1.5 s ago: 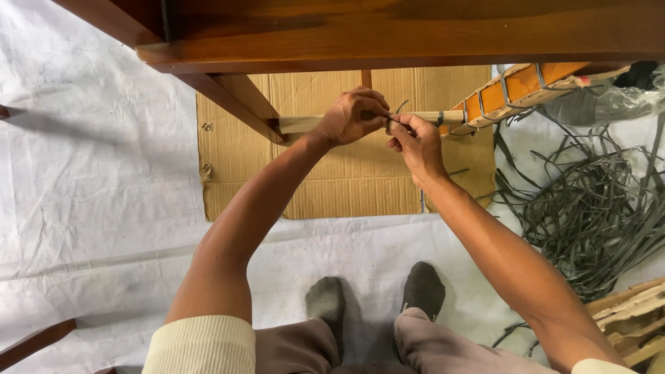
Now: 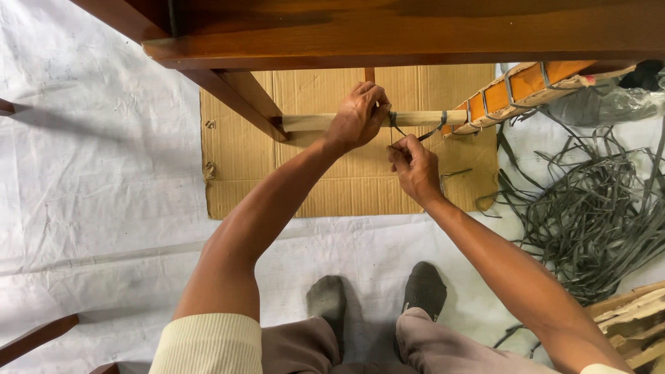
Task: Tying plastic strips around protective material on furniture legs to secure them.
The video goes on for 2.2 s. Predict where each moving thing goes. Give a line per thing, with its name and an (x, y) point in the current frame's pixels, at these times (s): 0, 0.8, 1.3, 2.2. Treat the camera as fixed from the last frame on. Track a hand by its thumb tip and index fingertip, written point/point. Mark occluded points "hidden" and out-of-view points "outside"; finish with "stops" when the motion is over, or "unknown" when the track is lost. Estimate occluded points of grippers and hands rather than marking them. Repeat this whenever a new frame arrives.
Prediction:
left hand: (387, 105)/(382, 107) (403, 125)/(396, 102) (431, 164)/(436, 136) (432, 218)/(419, 210)
right hand: (388, 148)/(394, 153) (398, 164)/(402, 169) (440, 177)/(445, 176) (480, 210)/(486, 195)

